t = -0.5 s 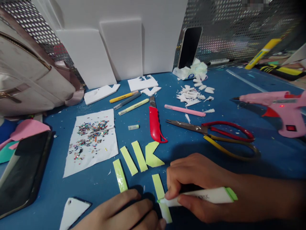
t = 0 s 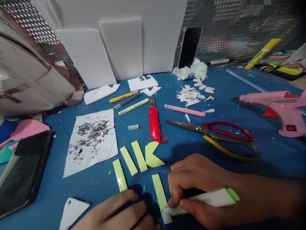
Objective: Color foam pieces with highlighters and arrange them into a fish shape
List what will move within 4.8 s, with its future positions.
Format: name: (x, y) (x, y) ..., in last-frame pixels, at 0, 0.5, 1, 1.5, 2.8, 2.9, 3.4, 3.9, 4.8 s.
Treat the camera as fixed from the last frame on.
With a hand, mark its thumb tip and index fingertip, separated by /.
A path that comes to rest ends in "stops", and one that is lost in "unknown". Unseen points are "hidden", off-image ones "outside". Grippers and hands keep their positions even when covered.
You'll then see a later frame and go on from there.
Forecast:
yellow-green foam strip: (140, 156) (140, 156) (140, 156) (139, 156) (147, 153) stops
right hand: (179, 205)/(180, 212) (179, 207)/(178, 212) (181, 209)/(182, 212) (180, 207)/(183, 211) (181, 207)/(184, 215) (182, 208)/(185, 217) (180, 198)/(185, 214) (180, 199)/(186, 215) (181, 204)/(181, 214)

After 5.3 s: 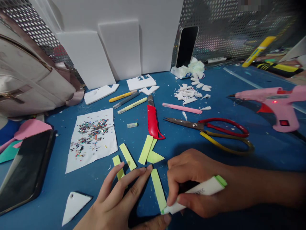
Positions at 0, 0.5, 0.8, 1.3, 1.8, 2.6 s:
white highlighter with green ends: (195, 195) (195, 193) (196, 191) (195, 195) (196, 190) (195, 185)
left hand: (153, 209)/(148, 170) (153, 213)/(149, 171) (153, 210)/(149, 170) (153, 210)/(151, 170) (152, 211)/(150, 170) (154, 213)/(158, 179)
right hand: (176, 204)/(176, 207) (175, 199)/(175, 205) (176, 197)/(177, 206) (177, 205)/(176, 210) (175, 188)/(179, 204) (172, 186)/(177, 191)

